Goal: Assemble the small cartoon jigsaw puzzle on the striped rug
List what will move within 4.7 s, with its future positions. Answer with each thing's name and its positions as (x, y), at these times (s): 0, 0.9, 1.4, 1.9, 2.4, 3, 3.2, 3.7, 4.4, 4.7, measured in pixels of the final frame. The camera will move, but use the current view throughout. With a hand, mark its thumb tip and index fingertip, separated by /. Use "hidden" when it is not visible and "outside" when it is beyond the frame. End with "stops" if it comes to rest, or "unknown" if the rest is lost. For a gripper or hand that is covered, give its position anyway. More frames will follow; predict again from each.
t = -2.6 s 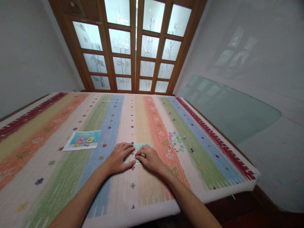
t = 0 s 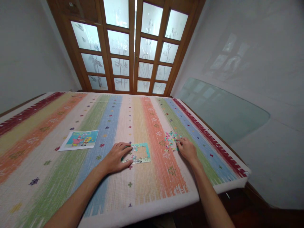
small pale jigsaw piece: (177, 141) (173, 139) (151, 142) (136, 151) (135, 152) (133, 152) stops
right hand: (178, 142)/(175, 141) (174, 139)/(174, 139) (152, 142)/(152, 144) (137, 153)/(138, 156) (136, 156)/(136, 158) (135, 160)/(132, 159) (135, 160)/(133, 160) (136, 160)/(132, 159) (136, 158)/(132, 155) (137, 158)/(131, 155)

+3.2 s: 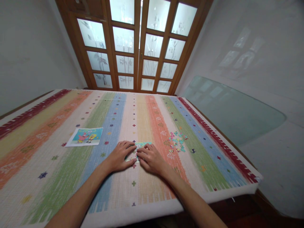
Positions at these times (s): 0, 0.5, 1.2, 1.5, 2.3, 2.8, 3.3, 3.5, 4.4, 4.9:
left hand: (135, 159)/(138, 149) (135, 160)/(138, 149) (134, 159)/(137, 149) (134, 159)/(137, 149) (134, 158)/(137, 149) (134, 158)/(137, 150) (134, 155)/(136, 144) (134, 154)/(137, 146) (136, 165)/(140, 160) (135, 165)/(141, 158)
right hand: (139, 159)/(137, 158) (139, 159)/(136, 158) (140, 157)/(135, 154) (140, 157)/(135, 154) (143, 155)/(136, 154) (143, 155)/(136, 153) (143, 155)/(135, 153) (143, 155)/(136, 154) (149, 146)/(143, 146) (180, 134)/(176, 131)

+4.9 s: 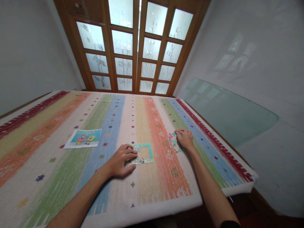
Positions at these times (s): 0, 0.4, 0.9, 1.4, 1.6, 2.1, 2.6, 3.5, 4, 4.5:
small yellow and white jigsaw piece: hidden hidden hidden hidden (177, 151) (177, 151) (175, 149) (146, 155) (138, 155) (138, 154)
right hand: (178, 134)/(174, 132) (177, 134)/(174, 133) (178, 137)/(174, 135) (179, 139)/(176, 138) (182, 144)/(178, 142) (179, 151)/(176, 148) (177, 148)/(172, 145) (148, 157)/(146, 157) (141, 157)/(139, 158) (141, 156)/(139, 157)

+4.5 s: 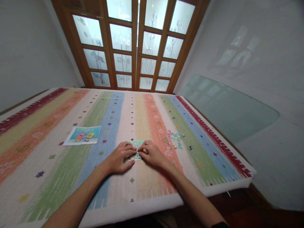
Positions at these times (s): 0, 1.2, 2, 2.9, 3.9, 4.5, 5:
small teal patterned jigsaw piece: (183, 135) (183, 135) (183, 135) (181, 137) (153, 146) (139, 149) (138, 149)
right hand: (140, 153)/(138, 154) (171, 149)/(168, 149) (172, 149)/(171, 151) (182, 140)/(179, 138) (154, 144)/(154, 144) (140, 150)/(139, 151) (140, 149)/(139, 150)

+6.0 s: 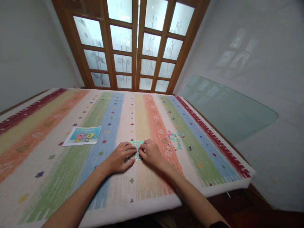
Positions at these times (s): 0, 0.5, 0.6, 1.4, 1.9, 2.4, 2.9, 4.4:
small pink jigsaw piece: hidden hidden hidden (169, 148) (169, 148) (168, 148) (165, 147) (140, 148)
left hand: (134, 159)/(139, 155) (133, 159)/(141, 153) (133, 159)/(140, 153) (134, 158)/(140, 154) (136, 156)/(139, 154) stops
right hand: (139, 150)/(139, 152) (143, 154)/(138, 155) (143, 155)/(139, 156) (179, 146)/(175, 147) (177, 149)/(175, 150) (169, 150)/(165, 148) (166, 150)/(166, 149) (141, 150)/(140, 150)

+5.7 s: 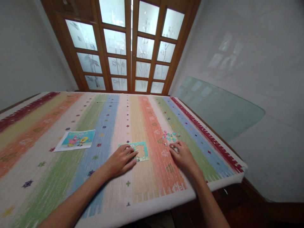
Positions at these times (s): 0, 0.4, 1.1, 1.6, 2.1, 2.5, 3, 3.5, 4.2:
small yellow jigsaw piece: hidden (170, 149) (147, 152) (136, 153) (136, 153) (138, 153) hidden hidden hidden
right hand: (170, 149)/(168, 147) (171, 151)/(170, 150) (149, 153)/(148, 154) (137, 155)/(136, 156) (137, 155)/(137, 155) (138, 156)/(139, 160) (165, 137)/(161, 138) (172, 137)/(169, 136) (169, 139)/(167, 138)

